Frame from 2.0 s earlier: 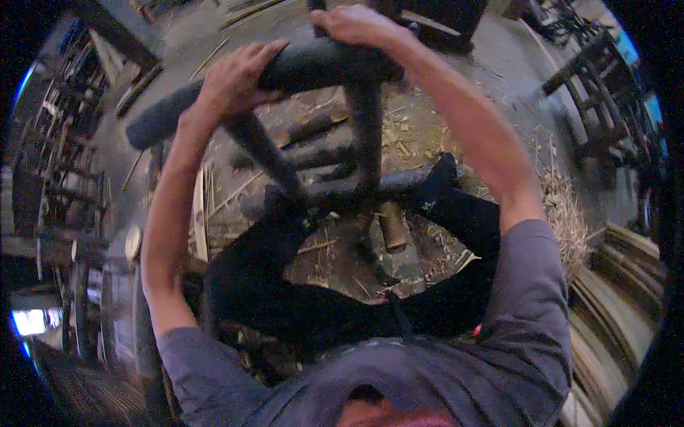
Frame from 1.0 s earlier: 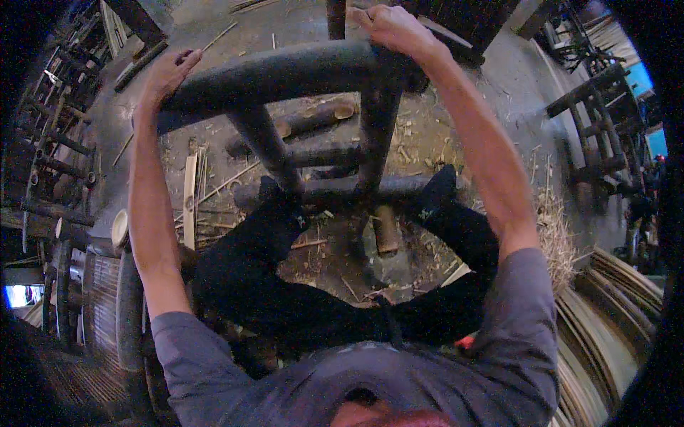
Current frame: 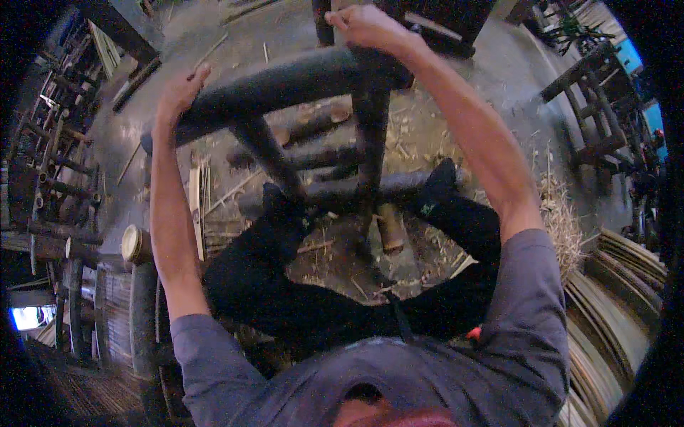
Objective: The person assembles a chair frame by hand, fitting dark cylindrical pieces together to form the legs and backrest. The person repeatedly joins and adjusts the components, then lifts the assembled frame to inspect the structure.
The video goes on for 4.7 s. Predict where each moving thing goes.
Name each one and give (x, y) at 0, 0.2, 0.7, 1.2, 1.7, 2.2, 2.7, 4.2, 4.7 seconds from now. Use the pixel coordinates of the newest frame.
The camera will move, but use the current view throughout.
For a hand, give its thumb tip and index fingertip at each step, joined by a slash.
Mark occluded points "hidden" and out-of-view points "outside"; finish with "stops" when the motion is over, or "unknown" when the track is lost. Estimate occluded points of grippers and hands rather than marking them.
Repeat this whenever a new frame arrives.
dark bamboo chair frame: (324, 158) (325, 154) (318, 154) (303, 141) (289, 154) (276, 173) (332, 168) (321, 163) (314, 163)
left hand: (202, 66)/(195, 79) (203, 68)/(198, 81) (193, 72)/(192, 76) (187, 66)/(179, 57) (143, 113)/(140, 99) (129, 163)/(128, 140) (274, 124)/(260, 69) (305, 97)/(287, 46) (294, 101)/(278, 52)
right hand: (329, 14)/(328, 9) outside (376, 26)/(382, 35) (546, 207)/(537, 193) (548, 245)/(543, 243) (452, 245)/(454, 242) (451, 207)/(466, 186) (467, 46)/(452, 3) (468, 81)/(450, 26)

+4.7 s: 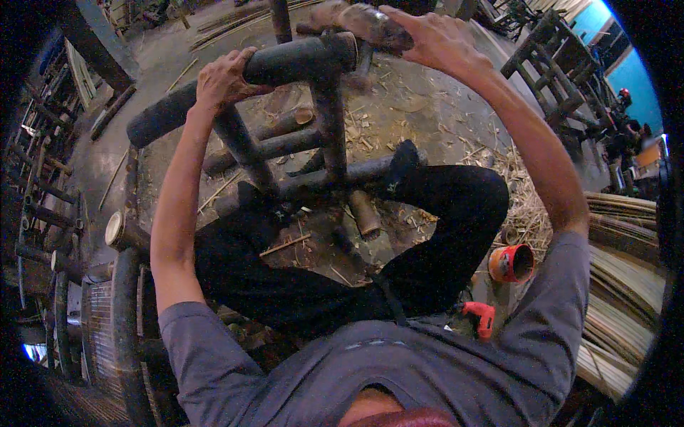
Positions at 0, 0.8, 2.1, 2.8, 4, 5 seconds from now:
dark bamboo chair frame: (289, 143) (297, 140) (288, 141) (296, 161) (303, 164) (359, 63)
left hand: (268, 88)/(254, 48) (193, 81)/(183, 82) (177, 94)/(164, 95) (159, 130)/(145, 126) (275, 191)/(284, 190) (377, 81)/(392, 48)
right hand: (412, 50)/(390, 8) (461, 177)/(463, 174) (329, 21)/(324, 30) (356, 30)/(344, 41) (379, 59)/(367, 58) (400, 173)/(383, 165)

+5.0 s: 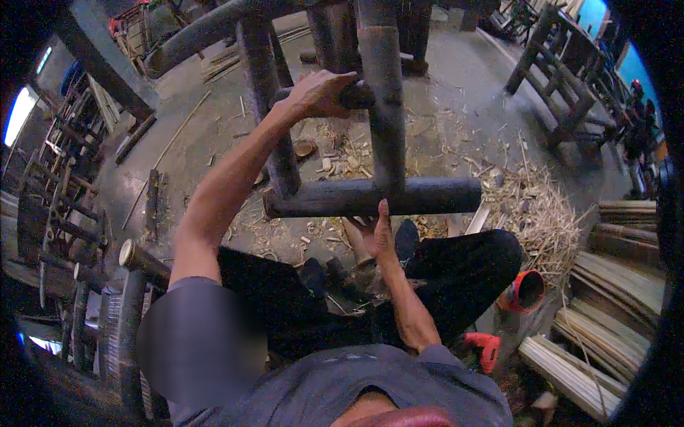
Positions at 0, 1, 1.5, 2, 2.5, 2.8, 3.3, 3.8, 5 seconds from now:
dark bamboo chair frame: (331, 96) (333, 155) (330, 144) (328, 146) (329, 145) (328, 139) (331, 152) (333, 135) (335, 122)
brown bamboo pole with round holes: (263, 171) (263, 171) (263, 171) (260, 179) (270, 193) (253, 197) (243, 226) stops
light brown wooden mallet: (358, 240) (358, 240) (358, 240) (358, 240) (358, 240) (358, 240) (358, 240) (358, 240) (421, 204)
left hand: (346, 114)/(359, 76) (345, 172)/(350, 153) (284, 149)/(286, 131) (252, 189)/(250, 166) (261, 203)/(255, 182) (233, 221)/(228, 198) (258, 201)/(258, 202) (289, 176)/(292, 177) (288, 153)/(295, 157)
right hand: (384, 203)/(372, 195) (362, 215)/(348, 221) (360, 204)/(343, 214) (363, 202)/(351, 215) (371, 195)/(363, 209) (365, 186)/(356, 199) (369, 208)/(362, 217) (377, 186)/(367, 193) (404, 204)/(408, 189)

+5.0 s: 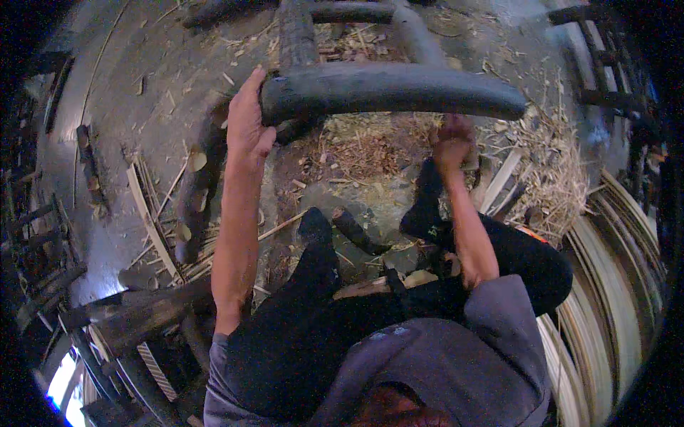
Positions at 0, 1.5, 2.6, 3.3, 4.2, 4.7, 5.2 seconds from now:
dark bamboo chair frame: (351, 13) (329, 40) (317, 67) (315, 64) stops
light brown wooden mallet: (457, 144) (465, 119) stops
dark broad-bladed machete: (296, 130) (500, 115) hidden (486, 116) stops
left hand: (258, 73)/(271, 76) (301, 154)/(290, 104) (296, 159)/(266, 136) (294, 140)/(266, 129) (291, 125)/(272, 127) (302, 157)/(268, 136) (291, 158)/(265, 138)
right hand: (429, 131)/(437, 113) (489, 115)/(497, 120) outside (371, 37)/(375, 34) (416, 124)/(436, 137) (395, 129)/(430, 124) (318, 219)/(318, 203)

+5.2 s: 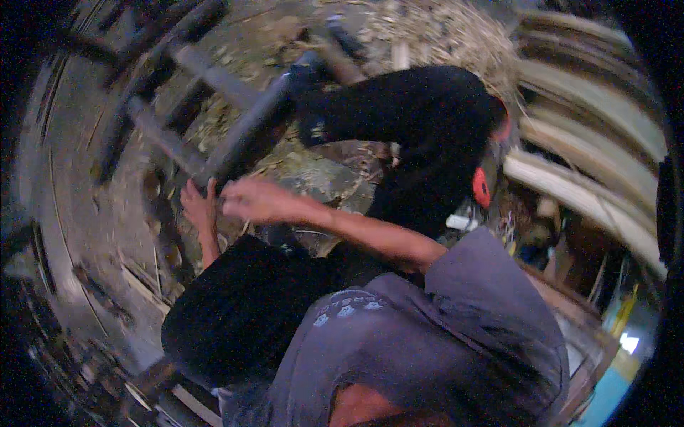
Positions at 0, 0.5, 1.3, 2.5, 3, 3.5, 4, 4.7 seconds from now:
brown bamboo pole with round holes: (162, 219) (162, 219) (135, 216) (222, 137) (241, 106) (231, 109) stops
left hand: (214, 184)/(188, 184) (218, 217)/(192, 214) (154, 227)/(140, 235) (174, 190)/(182, 194) (170, 186)/(182, 186) (164, 188)/(173, 186) (173, 189)/(174, 190) (168, 187)/(178, 186)
right hand: (228, 211)/(228, 199) (380, 195)/(341, 171) (233, 199)/(231, 192) (276, 89)/(236, 78) (302, 22)/(310, 30) (289, 29)/(298, 37) (298, 32)/(301, 37) (294, 32)/(305, 38)

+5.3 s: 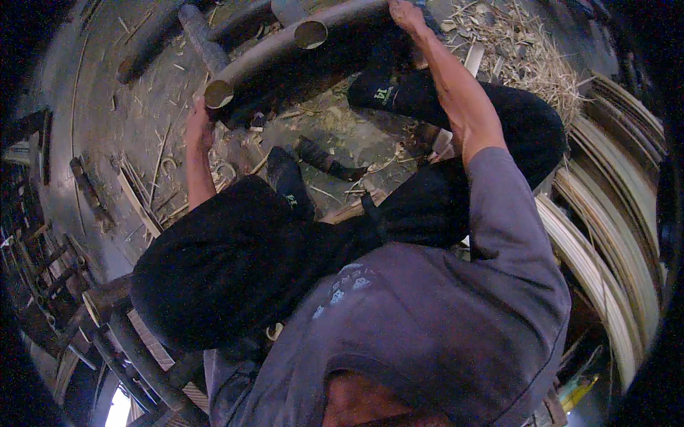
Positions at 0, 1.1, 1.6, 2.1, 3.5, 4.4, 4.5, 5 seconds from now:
curved carving knife: (328, 162) (328, 162) (328, 162) (326, 157) (322, 108) (320, 107) (323, 106) (319, 118)
left hand: (203, 97)/(211, 95) (241, 96)/(214, 67) (233, 103)/(223, 71) (232, 104)/(220, 72) (237, 96)/(226, 67) stops
right hand: (389, 0)/(392, 9) outside/(390, 4) outside/(394, 1) (298, 160)/(292, 136) (303, 87)/(310, 74) (302, 87)/(309, 75) (302, 83)/(311, 73) (302, 99)/(308, 86)

